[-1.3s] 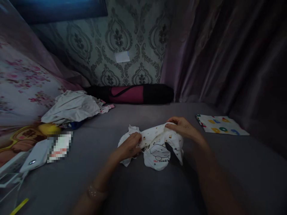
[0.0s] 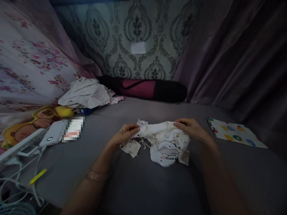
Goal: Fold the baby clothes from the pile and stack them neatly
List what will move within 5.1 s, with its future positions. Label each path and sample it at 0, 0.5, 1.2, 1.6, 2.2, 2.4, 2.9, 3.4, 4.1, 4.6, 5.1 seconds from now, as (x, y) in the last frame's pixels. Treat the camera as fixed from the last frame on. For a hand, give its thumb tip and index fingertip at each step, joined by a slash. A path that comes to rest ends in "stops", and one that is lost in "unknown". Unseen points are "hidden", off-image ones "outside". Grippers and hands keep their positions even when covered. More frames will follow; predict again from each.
white baby shirt with hippo print: (159, 140) (156, 128) (168, 111) (171, 110) (160, 128) (165, 116) (168, 109) (171, 149) (154, 161) (155, 149) (155, 137)
left hand: (141, 130)/(141, 131) (139, 106)/(134, 104) (144, 92)/(140, 90) (151, 91)/(147, 90) (152, 99)/(148, 98) (150, 95)/(146, 95) (146, 85)/(148, 84) (126, 109)/(129, 95) (142, 128)/(141, 130) (144, 122)/(142, 124) (145, 115)/(144, 116)
right hand: (174, 124)/(173, 126) (187, 112)/(186, 112) (200, 89)/(195, 91) (203, 95)/(196, 95) (193, 95)/(191, 96) (192, 88)/(189, 91) (203, 85)/(197, 85) (257, 117)/(233, 109) (173, 132)/(173, 132) (171, 128)/(172, 128) (171, 119)/(172, 120)

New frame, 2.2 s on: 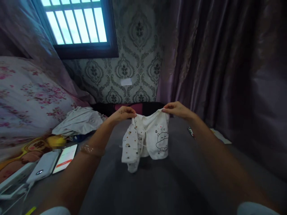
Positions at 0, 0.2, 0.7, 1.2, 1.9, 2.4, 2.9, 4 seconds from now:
white baby shirt with hippo print: (147, 136) (150, 127) (151, 122) (151, 142) (149, 172) (148, 162) (148, 151) (149, 148)
left hand: (138, 116)/(136, 116) (137, 114)/(135, 114) (134, 107)/(135, 107) (123, 122)/(123, 115) (134, 143)/(134, 146) (136, 138)/(135, 140) (136, 132)/(136, 133) (120, 141)/(117, 142)
right hand: (162, 110)/(163, 111) (162, 106)/(162, 108) (168, 104)/(166, 104) (180, 116)/(176, 115) (161, 141)/(161, 142) (159, 139)/(160, 139) (158, 132)/(159, 132) (176, 141)/(176, 142)

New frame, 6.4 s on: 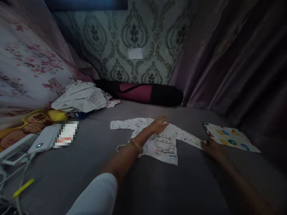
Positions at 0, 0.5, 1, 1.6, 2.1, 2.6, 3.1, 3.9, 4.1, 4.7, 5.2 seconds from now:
white baby shirt with hippo print: (156, 140) (149, 138) (152, 137) (151, 139) (153, 135) (153, 136) (155, 138) (154, 137) (154, 139) (153, 139) (152, 139)
right hand: (202, 141)/(205, 145) (150, 122)/(148, 121) (132, 125)/(134, 120) (140, 119)/(139, 115) (148, 150)/(150, 148) (153, 148)/(152, 148) (157, 138)/(155, 139) (152, 149)/(152, 154) (155, 135)/(154, 140) (149, 129)/(149, 129) (153, 124)/(153, 124)

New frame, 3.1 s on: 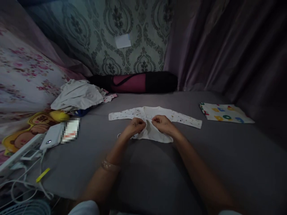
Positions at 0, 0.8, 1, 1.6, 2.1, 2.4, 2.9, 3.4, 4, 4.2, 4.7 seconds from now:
left hand: (144, 125)/(145, 129) (139, 130)/(140, 133) (133, 127)/(131, 132) (135, 132)/(132, 137) (130, 135)/(127, 140) (133, 124)/(133, 127) (146, 117)/(148, 116) (146, 117)/(149, 115) (147, 118)/(149, 114) (147, 117)/(149, 114) (149, 118)/(151, 114)
right hand: (153, 122)/(151, 123) (149, 133)/(150, 137) (151, 120)/(151, 124) (146, 116)/(147, 116) (150, 111)/(150, 112) (151, 111)/(152, 113) (151, 126)/(149, 125) (153, 112)/(151, 111) (152, 115)/(150, 115) (152, 114)/(152, 114) (152, 112)/(152, 111)

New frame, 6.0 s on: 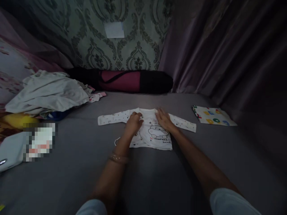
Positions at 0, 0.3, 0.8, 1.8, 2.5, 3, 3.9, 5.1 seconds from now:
left hand: (141, 121)/(142, 117) (143, 132)/(148, 133) (142, 142)/(146, 141) (162, 122)/(165, 120) (164, 125)/(168, 119) (125, 151)/(124, 143) (123, 155)/(129, 153) (140, 117)/(139, 112)
right hand: (156, 116)/(157, 111) (165, 139)/(163, 139) (170, 151)/(166, 152) (152, 138)/(149, 130) (158, 177)/(148, 162) (135, 125)/(131, 120) unknown

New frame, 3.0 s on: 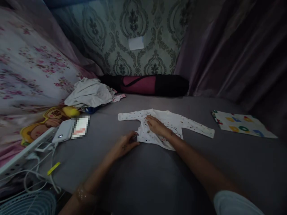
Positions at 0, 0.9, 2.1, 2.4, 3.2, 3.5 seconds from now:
left hand: (138, 142)/(137, 136) (136, 146)/(141, 145) (153, 116)/(152, 112) (161, 126)/(158, 118) (135, 112)/(134, 109) unknown

